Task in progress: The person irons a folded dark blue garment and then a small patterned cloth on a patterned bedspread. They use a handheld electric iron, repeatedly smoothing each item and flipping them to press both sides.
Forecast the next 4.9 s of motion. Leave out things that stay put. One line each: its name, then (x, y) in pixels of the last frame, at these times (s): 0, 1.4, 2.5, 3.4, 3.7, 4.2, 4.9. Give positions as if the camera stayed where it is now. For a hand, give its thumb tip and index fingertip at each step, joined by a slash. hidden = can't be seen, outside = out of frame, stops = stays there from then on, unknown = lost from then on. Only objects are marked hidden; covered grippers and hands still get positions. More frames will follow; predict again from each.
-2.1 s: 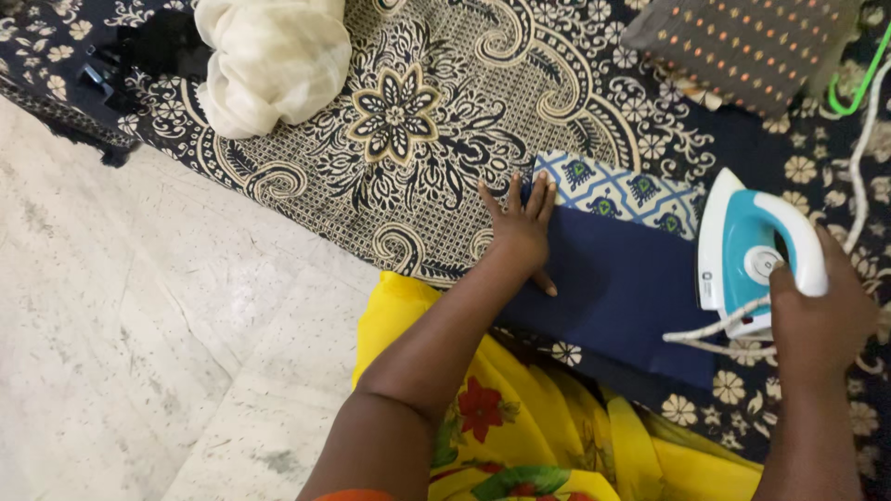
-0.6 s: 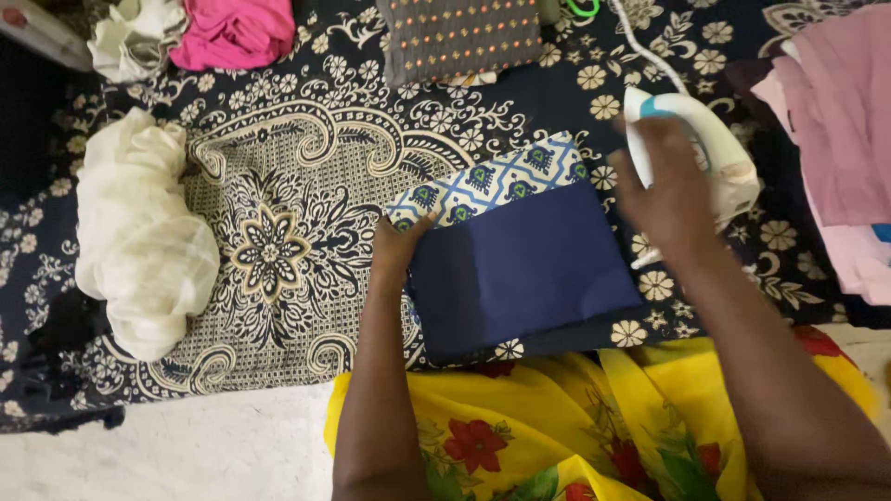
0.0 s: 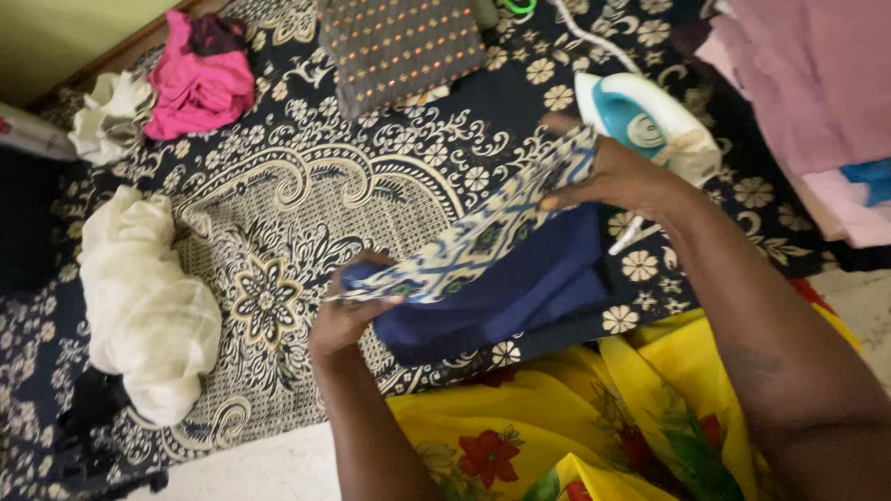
white and teal electric iron: (645, 129) (558, 129) (466, 253) (468, 213) (454, 219) (488, 229) (648, 137)
folded navy garment with patterned border: (484, 257) (450, 248) stops
left hand: (404, 297)/(397, 267) (490, 265)/(459, 223) (490, 280)/(416, 216) (497, 276)/(429, 210) (497, 273)/(428, 217) (496, 281)/(424, 216) (451, 257)/(420, 235)
right hand: (547, 206)/(551, 126) (557, 140)/(567, 94) (472, 247)/(454, 210) (459, 197)/(455, 155) (447, 198)/(442, 155) (496, 205)/(487, 167) (661, 114)/(672, 74)

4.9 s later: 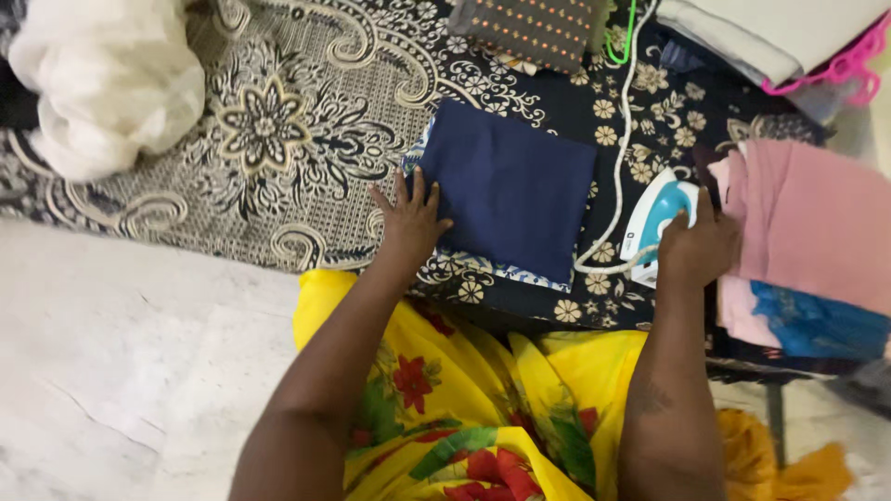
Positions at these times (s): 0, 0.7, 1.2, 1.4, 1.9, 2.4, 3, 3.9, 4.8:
white and teal electric iron: (664, 223) (711, 250) (711, 250) (711, 250) (711, 250) (711, 250) (679, 253) (481, 194) (465, 247)
folded navy garment with patterned border: (501, 195) (531, 201) (523, 215) (525, 213) (516, 217) stops
left hand: (449, 220)/(434, 185) (448, 207)/(410, 190) (429, 242)/(410, 215) (427, 233)/(409, 208) (536, 231)/(534, 193) (474, 213)/(454, 172) (456, 232)/(420, 184) (432, 223)/(431, 221) (423, 218)/(421, 219)
right hand: (678, 213)/(702, 191) (577, 268)/(585, 259) (592, 295)/(603, 261) (597, 300)/(608, 268) (533, 252)/(548, 217) (562, 248)/(594, 225) (679, 270)/(702, 266) (496, 193)/(502, 151) (477, 248)/(488, 205)

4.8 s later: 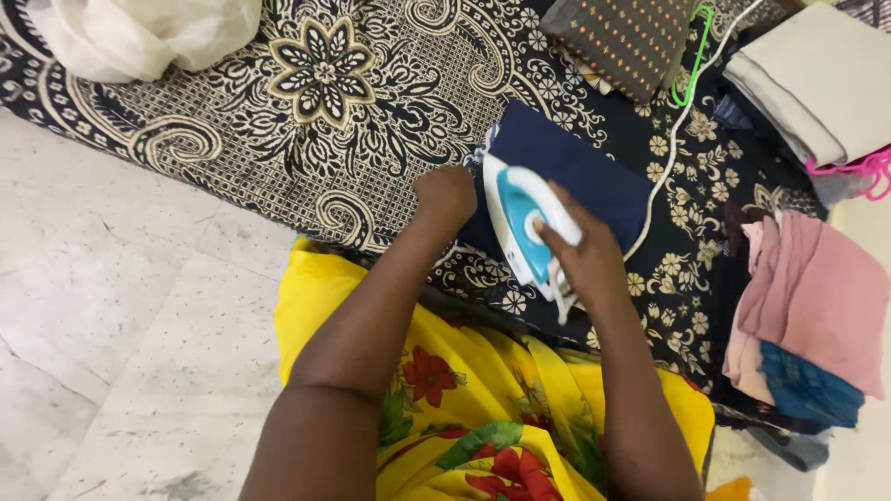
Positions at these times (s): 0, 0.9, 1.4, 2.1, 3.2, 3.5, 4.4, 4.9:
white and teal electric iron: (529, 223) (573, 244) (654, 223) (661, 238) (639, 255) (651, 262) (661, 228) (645, 258)
left hand: (462, 188)/(458, 189) (538, 199)/(542, 154) (546, 222)/(542, 169) (541, 204)/(533, 156) (581, 303)/(596, 288) (584, 327)/(591, 315) (585, 276)/(607, 274) (575, 268)/(588, 229)
right hand: (536, 226)/(553, 186) (592, 252)/(604, 213) (670, 231)/(698, 204) (678, 244)/(703, 217) (650, 272)/(674, 242) (671, 273)/(683, 241) (675, 235)/(707, 214) (650, 279)/(687, 245)

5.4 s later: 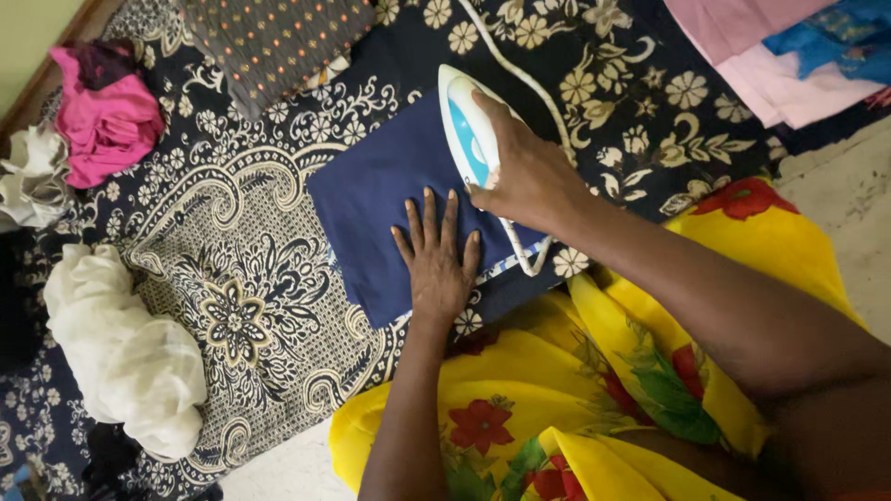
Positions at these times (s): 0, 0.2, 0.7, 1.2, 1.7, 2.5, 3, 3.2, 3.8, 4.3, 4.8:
white and teal electric iron: (482, 136) (486, 175) (468, 133) (488, 166) (478, 157) (481, 161) (462, 129) (477, 142) (472, 133) (434, 186) (425, 200)
left hand: (477, 235)/(450, 196) (488, 239)/(445, 192) (496, 250)/(446, 194) (497, 257)/(447, 197) (496, 258)/(442, 197) (497, 258)/(446, 196) (499, 257)/(443, 194) (498, 258)/(443, 195) (477, 243)/(435, 198) (445, 248)/(394, 212) (434, 242)/(382, 218)
right hand: (472, 194)/(484, 87) (499, 226)/(497, 131) (466, 170)/(471, 78) (495, 208)/(498, 123) (476, 204)/(478, 112) (493, 201)/(496, 118) (462, 164)/(479, 63) (491, 199)/(494, 95) (484, 170)/(482, 73) (460, 207)/(427, 141) (445, 220)/(409, 155)

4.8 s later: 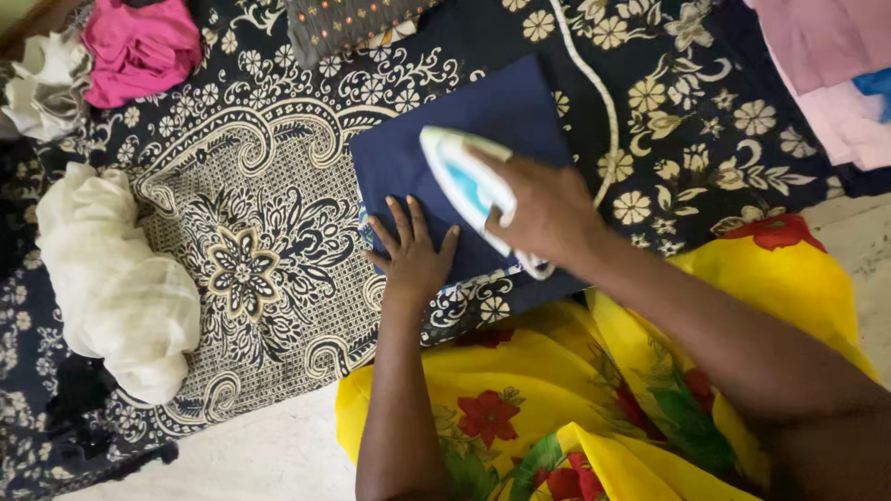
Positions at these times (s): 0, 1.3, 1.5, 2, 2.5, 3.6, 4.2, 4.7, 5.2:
white and teal electric iron: (473, 185) (525, 140) (480, 165) (510, 150) (480, 180) (456, 171) (681, 88) (695, 80) (702, 91)
left hand: (459, 231)/(408, 199) (467, 249)/(391, 201) (466, 249)/(392, 201) (467, 250)/(392, 200) (466, 253)/(391, 201) (561, 269)/(548, 214) (553, 258)/(584, 223) (412, 185)/(384, 160) (399, 180)/(363, 180)
right hand: (488, 208)/(467, 136) (550, 141)/(549, 58) (515, 171)/(503, 100) (540, 155)/(526, 80) (508, 211)/(474, 145) (526, 166)/(530, 101) (721, 97)/(738, 30) (736, 70)/(764, 8) (533, 143)/(590, 86)

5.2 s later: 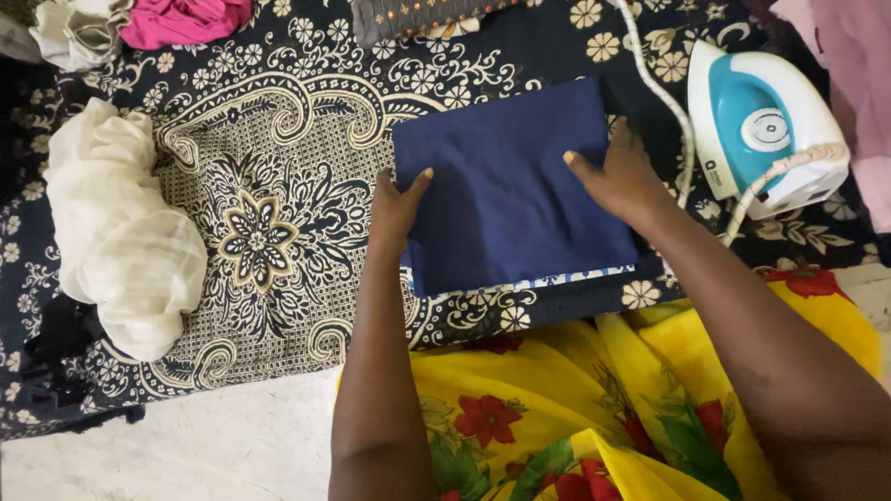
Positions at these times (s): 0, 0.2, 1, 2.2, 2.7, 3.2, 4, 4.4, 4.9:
white and teal electric iron: (763, 128) (763, 128) (763, 128) (763, 128) (763, 128) (734, 121) (527, 164) (570, 123) (553, 146)
folded navy garment with patterned border: (511, 188) (506, 188) (507, 82) (512, 195) stops
left hand: (429, 171)/(390, 166) (426, 176)/(408, 176) (399, 164)/(390, 151) (397, 178)/(371, 162) (503, 194)/(478, 148) (475, 190)/(436, 153) (510, 252)/(429, 177) stops
right hand: (566, 157)/(627, 112) (569, 157)/(586, 143) (619, 92)/(630, 48) (596, 214)/(582, 216) (592, 200)/(581, 202) (731, 126)/(784, 93) (551, 170)/(545, 129) (590, 121)/(599, 75) (573, 148)/(574, 99)

